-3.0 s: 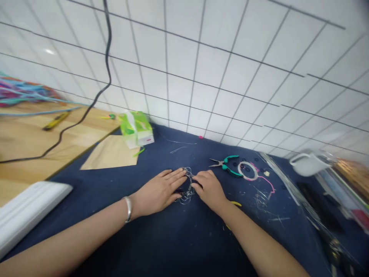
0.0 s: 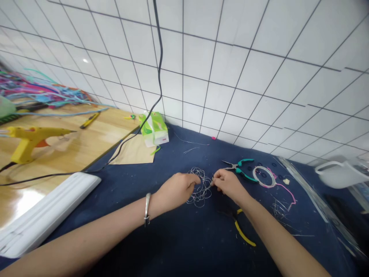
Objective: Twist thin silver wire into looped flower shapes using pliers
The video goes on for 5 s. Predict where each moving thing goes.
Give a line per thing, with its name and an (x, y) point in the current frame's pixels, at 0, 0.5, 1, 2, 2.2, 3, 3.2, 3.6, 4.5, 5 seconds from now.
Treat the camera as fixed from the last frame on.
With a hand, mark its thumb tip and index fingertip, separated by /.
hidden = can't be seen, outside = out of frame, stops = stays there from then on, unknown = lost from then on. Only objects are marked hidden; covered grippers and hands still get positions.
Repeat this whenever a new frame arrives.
silver wire looped flower: (199, 187) (199, 188) (196, 198) (202, 207) (201, 207) (199, 206) (199, 206) (200, 207) (197, 206) (199, 209)
small black elastic band: hidden (206, 184) (209, 198) (206, 211) (205, 207) (199, 207) (199, 208) (200, 209) (200, 213) (201, 209)
left hand: (193, 182)/(202, 185) (196, 187)/(201, 182) (198, 197)/(198, 190) (196, 210)/(192, 201) (196, 207)/(192, 200) (197, 210)/(194, 207) (197, 211)/(193, 205) (197, 213)/(194, 205) (196, 213)/(192, 205) (197, 209)/(195, 203)
right hand: (216, 182)/(214, 182) (210, 183)/(209, 184) (213, 204)/(210, 205) (208, 216)/(207, 219) (208, 213)/(205, 216) (204, 222)/(198, 215) (203, 221)/(197, 214) (202, 218)/(199, 223) (205, 215)/(205, 219) (204, 213)/(203, 216)

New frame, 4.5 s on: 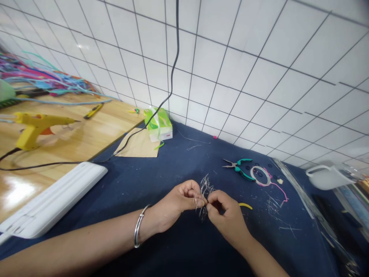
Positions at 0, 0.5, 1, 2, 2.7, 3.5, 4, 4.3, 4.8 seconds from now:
silver wire looped flower: (204, 197) (206, 199) (205, 203) (202, 203) (201, 205) (205, 200) (205, 193) (204, 191) (204, 188)
left hand: (205, 202)/(200, 196) (206, 199)/(203, 194) (206, 203)/(203, 195) (204, 204)/(200, 199) (203, 208)/(196, 202) (206, 204)/(197, 201) (202, 202)/(199, 200) (198, 202)/(199, 203) (196, 199)/(198, 200)
right hand: (211, 205)/(211, 208) (209, 203)/(209, 206) (209, 203)/(208, 208) (208, 205)/(212, 208) (203, 206)/(209, 208) (207, 209)/(209, 209) (208, 205)/(205, 204) (210, 205)/(207, 197) (209, 216)/(205, 198)

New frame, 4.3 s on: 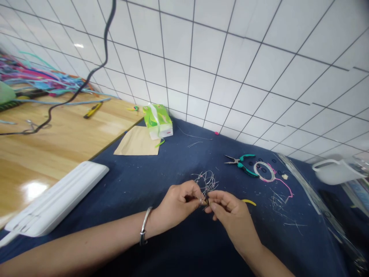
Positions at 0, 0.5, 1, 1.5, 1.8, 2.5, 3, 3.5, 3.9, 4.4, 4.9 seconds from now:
silver wire looped flower: (206, 189) (206, 186) (206, 186) (206, 187) (206, 189) (206, 188) (207, 189) (205, 190) (203, 194) (204, 197) (204, 198)
left hand: (199, 200)/(200, 201) (197, 197)/(200, 198) (195, 199)/(200, 198) (198, 196)/(196, 193) (201, 197)/(195, 192) (202, 199)/(197, 196) (205, 195)/(201, 194) (206, 198)/(202, 191) (204, 192)/(200, 187) stops
right hand: (212, 203)/(208, 195) (211, 215)/(207, 196) (206, 232)/(204, 196) (208, 225)/(199, 210) (214, 205)/(209, 201) (211, 206)/(207, 203) (213, 204)/(208, 205) (211, 205)/(206, 206) (211, 209)/(207, 213) (218, 205)/(215, 204) (219, 209)/(207, 202)

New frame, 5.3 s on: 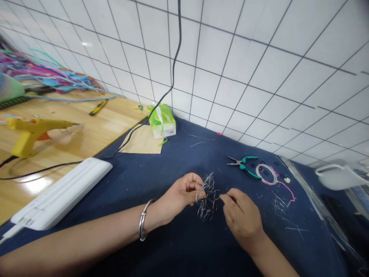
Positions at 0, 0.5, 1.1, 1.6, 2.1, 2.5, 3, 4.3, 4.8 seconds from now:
small black elastic band: (216, 199) (207, 203) (210, 198) (210, 199) (209, 200) (208, 201) (212, 196) (208, 195) (208, 198)
left hand: (206, 193)/(203, 186) (208, 198)/(205, 190) (208, 194)/(205, 188) (209, 197)/(206, 189) (204, 188)/(201, 182) (208, 193)/(205, 187) (204, 186)/(203, 181) (205, 198)/(208, 184) (210, 204)/(209, 184)
right hand: (226, 204)/(218, 197) (214, 213)/(207, 210) (218, 205)/(212, 198) (217, 206)/(213, 212) (230, 202)/(228, 208) (215, 205)/(211, 206) (221, 197)/(217, 201) (213, 201)/(210, 202) (214, 202)/(211, 203)

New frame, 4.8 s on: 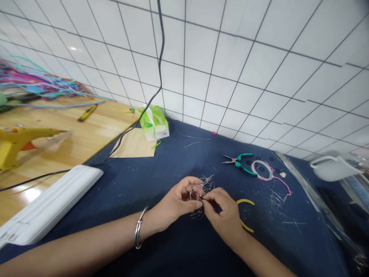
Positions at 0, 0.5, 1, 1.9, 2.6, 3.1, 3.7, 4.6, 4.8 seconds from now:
silver wire looped flower: (201, 195) (200, 191) (200, 188) (202, 193) (201, 185) (197, 185) (195, 183) (196, 176) (197, 177)
small black elastic band: hidden hidden hidden hidden hidden hidden (220, 181) (206, 186) (203, 190)
left hand: (202, 204)/(202, 184) (198, 195)/(196, 180) (195, 189)/(193, 175) (199, 195)/(197, 181) (196, 184)/(193, 172) (193, 184)/(190, 172) (188, 182)/(189, 171) (192, 197)/(194, 188) (188, 190)/(194, 185)
right hand: (207, 201)/(204, 203) (212, 208)/(209, 210) (211, 220)/(209, 226) (215, 199)/(211, 200) (272, 174)/(270, 175) (264, 169)/(265, 171) (221, 182)/(223, 184) (208, 185)/(209, 188) (207, 193)/(206, 195)

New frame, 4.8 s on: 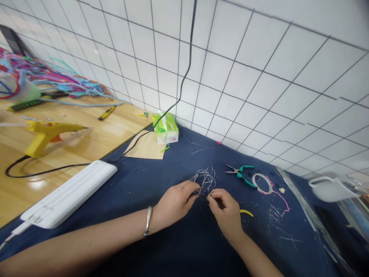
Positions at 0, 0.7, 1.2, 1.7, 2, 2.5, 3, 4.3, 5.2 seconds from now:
silver wire looped flower: (204, 183) (206, 185) (206, 187) (206, 188) (207, 189) (208, 193) (204, 188) (206, 188) (205, 191)
small black elastic band: (209, 196) (207, 201) (207, 200) (204, 202) (203, 206) (206, 203) (209, 200) (204, 199) (201, 201)
left hand: (195, 195)/(201, 191) (193, 191)/(200, 190) (197, 188)/(201, 189) (197, 202)/(204, 189) (197, 201)/(209, 193) (194, 206)/(213, 195) (196, 192)/(206, 187) (201, 195)/(199, 188) (201, 195)/(200, 190)
right hand: (212, 199)/(211, 201) (210, 207)/(206, 208) (212, 205)/(209, 205) (210, 209)/(206, 209) (206, 213)/(202, 216) (205, 215)/(206, 217) (211, 203)/(212, 207) (209, 204)/(205, 204) (206, 205)/(201, 205)

